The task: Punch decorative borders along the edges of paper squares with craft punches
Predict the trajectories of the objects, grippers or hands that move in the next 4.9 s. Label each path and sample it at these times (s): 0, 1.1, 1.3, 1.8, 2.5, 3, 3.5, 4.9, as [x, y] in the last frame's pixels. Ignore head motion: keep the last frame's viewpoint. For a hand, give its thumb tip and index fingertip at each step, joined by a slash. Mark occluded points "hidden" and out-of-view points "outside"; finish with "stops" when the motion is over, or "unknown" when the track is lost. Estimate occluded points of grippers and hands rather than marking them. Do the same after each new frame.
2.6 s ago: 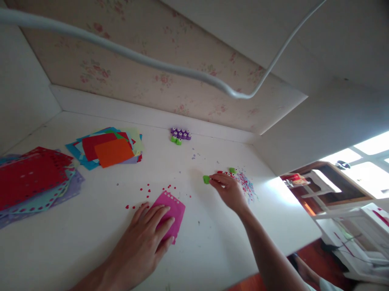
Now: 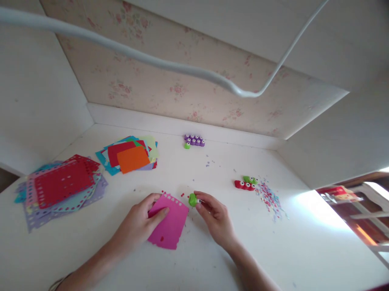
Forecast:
green craft punch: [193, 200] [188, 204] [187, 205] [185, 208] [184, 210] [180, 211] [179, 211] [202, 194]
left hand: [167, 206]/[167, 199] [168, 208]/[169, 202] [167, 208]/[169, 202] [167, 209]/[169, 202] [174, 229]/[178, 223] [182, 248]/[185, 227] [181, 248]/[186, 228] [181, 247]/[186, 233]
right hand: [198, 206]/[195, 199] [192, 209]/[189, 203] [192, 209]/[188, 204] [191, 213]/[186, 207] [191, 210]/[185, 206] [187, 209]/[182, 209] [186, 210]/[180, 207] [209, 194]/[205, 195]

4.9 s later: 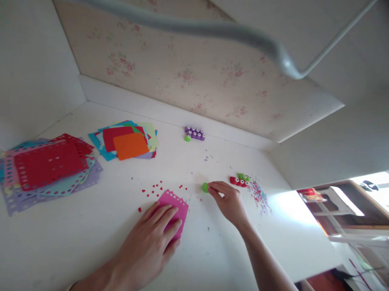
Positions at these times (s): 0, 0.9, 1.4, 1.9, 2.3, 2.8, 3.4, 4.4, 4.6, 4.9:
pink paper square: [173, 213] [173, 213] [170, 213] [166, 219] [170, 208] [169, 209] [169, 211] [169, 218] stops
green craft punch: [205, 188] [238, 175] stops
green craft punch: [187, 137] [187, 137] [188, 137] [194, 164] [193, 191] [192, 192] [189, 193] [186, 195] stops
left hand: [181, 236]/[185, 222] [179, 236]/[186, 222] [165, 215]/[167, 192] [165, 207]/[167, 204] [170, 198]/[169, 199] [169, 198]/[168, 202] [167, 200]/[163, 207] [170, 204]/[165, 211] stops
right hand: [210, 188]/[206, 188] [240, 167]/[235, 167] [189, 146]/[185, 136] [197, 165]/[194, 162] [197, 197]/[196, 192] [195, 197]/[194, 192] [193, 200]/[190, 195] [190, 201]/[187, 196] stops

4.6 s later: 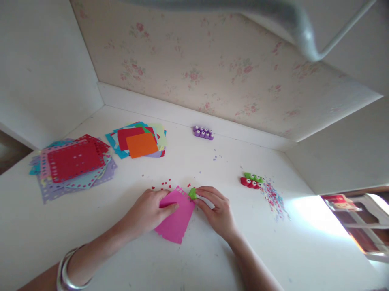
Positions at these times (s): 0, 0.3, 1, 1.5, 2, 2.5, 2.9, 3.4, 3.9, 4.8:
pink paper square: [176, 216] [175, 216] [174, 219] [173, 219] [173, 218] [178, 214] [173, 203] stops
green craft punch: [193, 193] [192, 195] [189, 195] [189, 196] [187, 199] [189, 203] [188, 206] [187, 206] [187, 209] [197, 208]
left hand: [177, 203]/[170, 209] [176, 201]/[169, 209] [175, 203]/[168, 211] [175, 202]/[166, 211] [174, 200]/[166, 211] [181, 213]/[182, 198] [181, 219]/[184, 201] [180, 217]/[185, 204] stops
right hand: [196, 200]/[193, 194] [196, 201]/[194, 196] [195, 202]/[192, 196] [195, 203]/[191, 197] [193, 205]/[189, 199] [195, 198]/[190, 195] [194, 200]/[189, 203] [193, 202]/[188, 203] [190, 202]/[182, 201] [200, 203]/[194, 197]

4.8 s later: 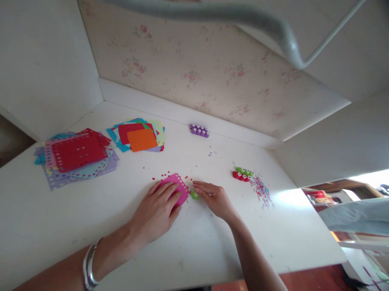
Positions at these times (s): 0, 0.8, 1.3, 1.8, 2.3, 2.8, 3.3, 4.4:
pink paper square: [175, 191] [176, 199] [176, 199] [175, 196] [177, 186] [173, 184] [174, 190] [178, 197]
green craft punch: [194, 194] [225, 180] [241, 164] [235, 168] stops
purple craft punch: [207, 134] [207, 134] [207, 134] [207, 134] [208, 135] [207, 140] [196, 180] [195, 184]
left hand: [180, 204]/[183, 194] [176, 196]/[179, 185] [173, 193]/[176, 181] [171, 185]/[177, 180] [167, 181]/[174, 173] [167, 178]/[166, 164] [171, 178]/[172, 172] [175, 185]/[177, 177]
right hand: [197, 190]/[191, 186] [231, 181]/[228, 177] [248, 164]/[242, 163] [239, 164]/[231, 163] [206, 139]/[204, 130] [208, 142]/[204, 136] [199, 182]/[199, 177] [196, 188]/[197, 180]

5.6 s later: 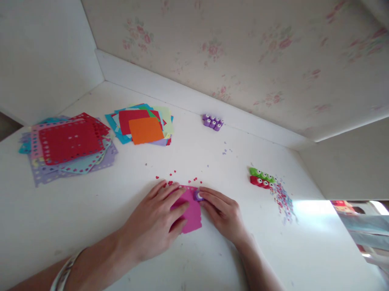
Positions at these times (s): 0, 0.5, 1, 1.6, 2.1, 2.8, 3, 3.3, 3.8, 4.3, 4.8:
purple craft punch: [198, 196] [197, 194] [195, 194] [197, 195] [237, 195] [274, 164] [274, 171] [274, 172] [273, 172] stops
purple craft punch: [217, 127] [217, 127] [217, 127] [217, 127] [217, 127] [217, 127] [217, 127] [217, 127] [217, 127] [219, 136] [205, 188]
left hand: [185, 216]/[190, 207] [190, 224]/[191, 208] [190, 223]/[191, 209] [191, 224]/[191, 211] [186, 224]/[193, 209] [187, 226]/[193, 207] [186, 225]/[192, 207] [187, 225]/[192, 207] [185, 214]/[190, 197] [179, 202]/[182, 186] [179, 197]/[182, 192]
right hand: [205, 204]/[197, 194] [205, 202]/[197, 193] [204, 204]/[193, 196] [206, 203]/[197, 198] [243, 201]/[236, 194] [279, 166]/[271, 164] [280, 172]/[271, 171] [285, 174]/[271, 172] [241, 145]/[235, 139] [220, 136]/[216, 133] [213, 193]/[212, 186]

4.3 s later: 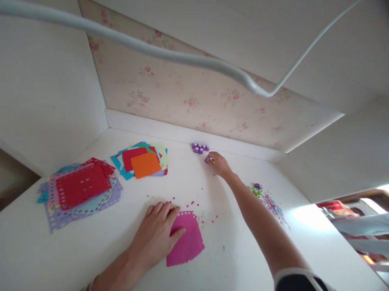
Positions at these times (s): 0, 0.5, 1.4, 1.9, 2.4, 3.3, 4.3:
pink paper square: [185, 238] [185, 239] [186, 237] [188, 238] [186, 238] [189, 239] [191, 245]
purple craft punch: [208, 159] [203, 209] [199, 211] [198, 210] [198, 211] [194, 221] [194, 221]
left hand: [181, 226]/[182, 210] [180, 221]/[183, 215] [185, 219]/[185, 217] [184, 220]/[185, 220] [185, 220]/[185, 220] [193, 250]/[192, 249] [200, 272]/[200, 245]
right hand: [208, 159]/[205, 158] [209, 212]/[207, 205] [203, 217]/[201, 211] [203, 217]/[200, 211] [203, 218]/[201, 212] [200, 230]/[192, 221] [200, 229]/[191, 221]

